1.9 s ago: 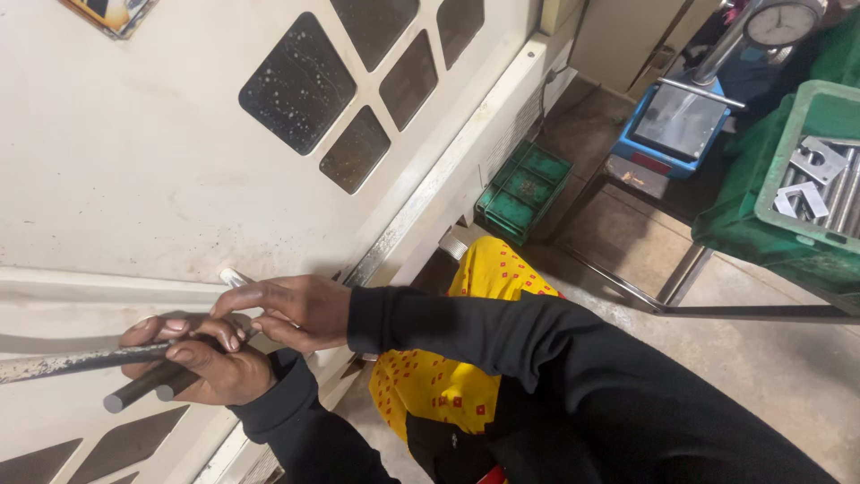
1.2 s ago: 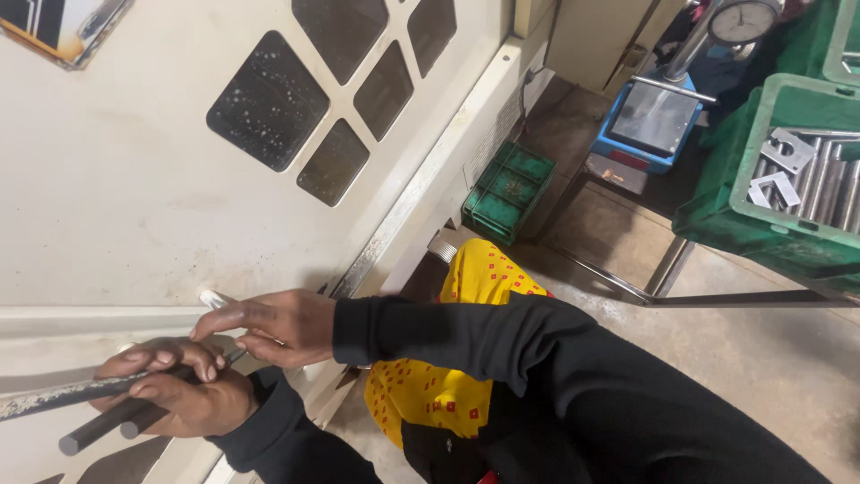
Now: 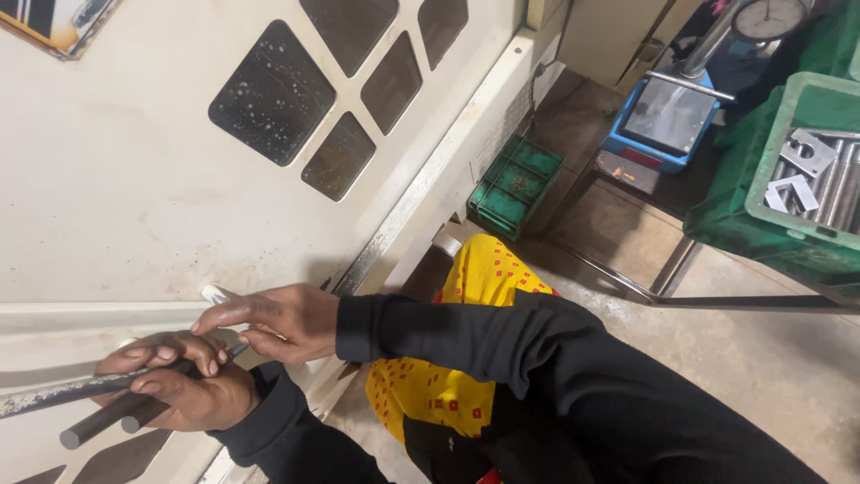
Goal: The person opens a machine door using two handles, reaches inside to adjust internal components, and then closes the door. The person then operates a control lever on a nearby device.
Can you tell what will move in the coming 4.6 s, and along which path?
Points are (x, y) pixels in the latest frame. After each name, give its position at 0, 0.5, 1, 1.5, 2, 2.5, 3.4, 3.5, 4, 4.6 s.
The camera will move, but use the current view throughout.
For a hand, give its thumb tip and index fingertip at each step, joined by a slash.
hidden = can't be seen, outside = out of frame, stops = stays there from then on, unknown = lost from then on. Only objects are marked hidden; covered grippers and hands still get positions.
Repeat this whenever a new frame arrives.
dark metal rod: (124, 406) (125, 404) (124, 403) (124, 399) (121, 398) (127, 398) (128, 414) (124, 421) (98, 458) outside
dark metal rod: (156, 407) (158, 406) (157, 404) (157, 401) (154, 400) (157, 401) (155, 419) (149, 426) (131, 456) outside
cream sliding door with windows and chipped white handle: (47, 437) (43, 438) (41, 436) (38, 433) (36, 434) (46, 437) outside outside outside outside
cream sliding door with windows and shiny handle: (231, 159) (231, 159) (231, 159) (231, 159) (231, 159) (231, 159) (231, 159) (231, 159) (255, 163) (273, 168)
left hand: (141, 374)/(144, 358) (143, 374)/(148, 358) (143, 371)/(145, 355) (140, 370)/(142, 355) (139, 369)/(145, 352) (142, 372)/(149, 351) (148, 387)/(151, 364) (141, 394)/(145, 374) (111, 434)/(120, 409) (78, 477)/(92, 448)
right hand: (250, 334)/(203, 319) (248, 335)/(205, 314) (246, 332)/(203, 312) (247, 332)/(204, 310) (246, 331)/(203, 313) (247, 329)/(208, 311) (253, 331)/(217, 319) (256, 328)/(220, 315) (260, 317)/(230, 298) (274, 314)/(241, 288)

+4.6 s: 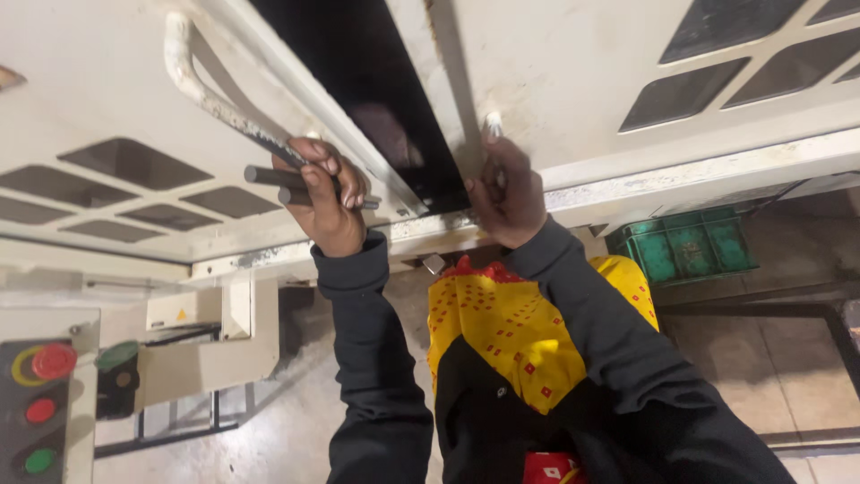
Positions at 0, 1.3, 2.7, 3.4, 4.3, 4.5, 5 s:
cream sliding door with windows and chipped white handle: (155, 128) (205, 159) (253, 165) (249, 160) (235, 162) stops
cream sliding door with windows and shiny handle: (611, 56) (606, 49) (607, 20) (606, 19) (599, 30) stops
right hand: (476, 178)/(491, 135) (476, 189)/(505, 130) (475, 187)/(480, 149) (474, 184)/(480, 161) (469, 189)/(475, 165) stops

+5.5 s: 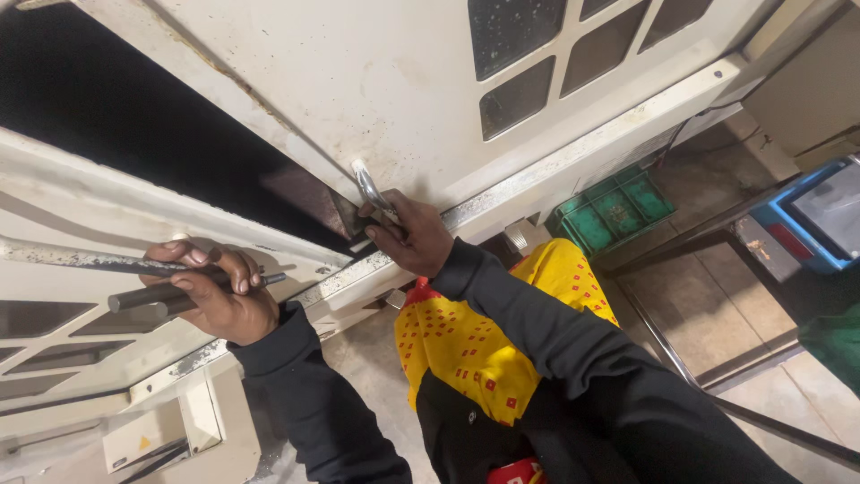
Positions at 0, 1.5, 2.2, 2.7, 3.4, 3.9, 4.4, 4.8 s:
dark metal rod: (161, 293) (154, 293) (189, 269) (185, 270) (184, 265) (185, 265) (198, 270) (156, 290)
cream sliding door with windows and chipped white handle: (97, 285) (101, 286) (179, 219) (178, 221) (174, 216) (176, 215) (183, 217) (150, 239)
cream sliding door with windows and shiny handle: (430, 62) (432, 55) (443, 45) (442, 46) (441, 44) (440, 43) (439, 48) (435, 49)
left hand: (177, 282)/(184, 255) (170, 282)/(178, 257) (181, 222)/(209, 229) (198, 225)/(220, 237) (205, 226)/(222, 232) (207, 225)/(220, 227) (217, 243)/(206, 227) (177, 275)/(175, 252)

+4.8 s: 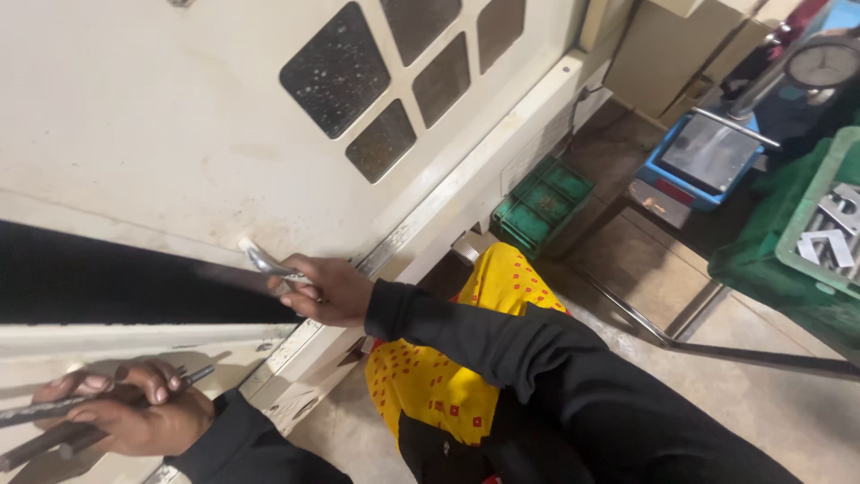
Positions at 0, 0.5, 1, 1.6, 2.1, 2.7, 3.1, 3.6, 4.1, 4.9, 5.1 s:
dark metal rod: (62, 433) (60, 432) (60, 427) (58, 432) (59, 431) (63, 433) (62, 436) (114, 431) (283, 339) (174, 448) (82, 464)
dark metal rod: (91, 436) (90, 434) (92, 431) (89, 435) (90, 434) (93, 436) (93, 439) (145, 426) (318, 338) (327, 258) (285, 259)
cream sliding door with windows and chipped white handle: (47, 383) (14, 421) (2, 434) outside outside outside outside outside stops
cream sliding door with windows and shiny handle: (288, 121) (281, 123) (284, 125) (281, 126) (282, 126) (281, 128) (279, 133) (284, 139) (292, 141) stops
left hand: (80, 410)/(78, 387) (77, 411)/(81, 386) (74, 408)/(80, 381) (74, 409)/(71, 384) (74, 411)/(76, 385) (72, 418)/(80, 389) (73, 419)/(78, 390) (109, 433)/(76, 409) (271, 339)/(290, 307) (129, 451)/(150, 414) outside
right hand: (290, 300)/(276, 284) (288, 299)/(273, 281) (285, 297)/(274, 278) (282, 299)/(272, 281) (282, 299)/(272, 281) (282, 299)/(273, 282) (283, 303)/(270, 283) (285, 301)/(272, 276) (319, 353)/(296, 329) (312, 268)/(278, 254) (270, 276)/(250, 266)

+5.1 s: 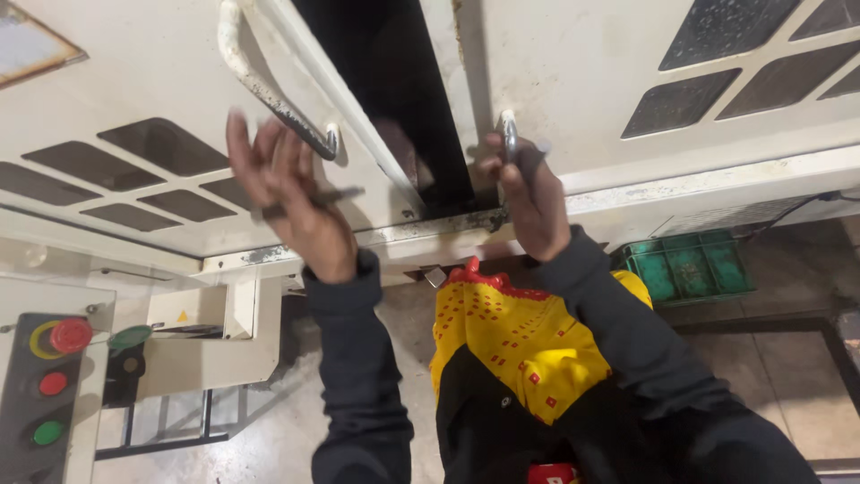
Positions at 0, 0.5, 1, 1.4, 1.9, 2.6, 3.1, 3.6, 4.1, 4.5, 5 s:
dark metal rod: (306, 203) (300, 161) stops
left hand: (269, 173)/(246, 130) (285, 114)/(314, 108) (289, 114)/(311, 105) (284, 118)/(306, 105) stops
right hand: (508, 167)/(495, 146) (496, 163)/(487, 161) (495, 166)/(487, 162) (492, 170)/(486, 163) stops

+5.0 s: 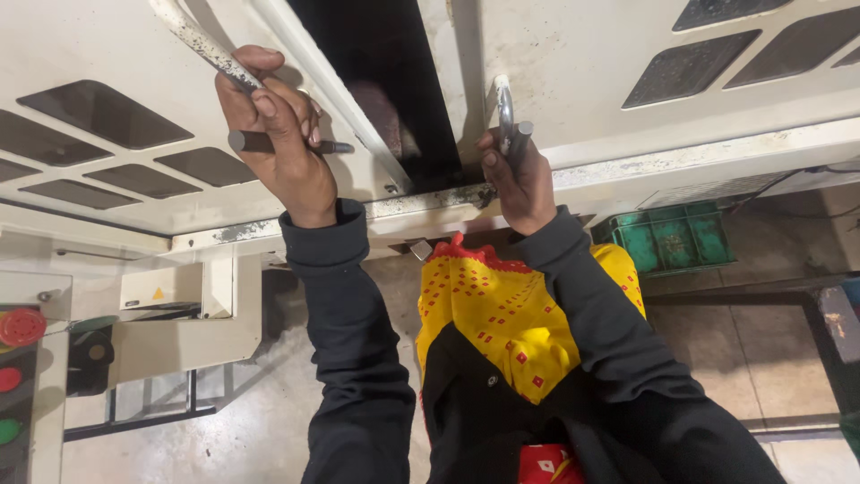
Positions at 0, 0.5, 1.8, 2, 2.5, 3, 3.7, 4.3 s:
dark metal rod: (277, 142) (283, 149) (298, 134) (305, 135) (293, 139) (292, 141) (294, 143) (304, 156)
dark metal rod: (517, 148) (511, 159) (519, 157) (519, 156) (517, 157) (516, 157) (516, 160) (512, 167)
cream sliding door with windows and chipped white handle: (145, 85) (179, 105) (320, 101) (327, 101) (318, 99) (316, 94) (282, 70) (222, 111)
cream sliding door with windows and shiny handle: (615, 39) (619, 29) outside outside outside outside outside (622, 9)
left hand: (257, 93)/(278, 70) (258, 105)/(271, 77) (242, 110)/(277, 137) (252, 103)/(281, 128) (245, 125)/(279, 136) (257, 109)/(286, 138) (272, 96)/(275, 72) (277, 110)/(290, 86)
right hand: (488, 154)/(481, 144) (489, 159)/(485, 151) (501, 158)/(489, 155) (503, 158)/(489, 156) (500, 160)/(489, 158) (497, 160)/(486, 156) (498, 159)/(487, 157) (490, 172)/(487, 164)

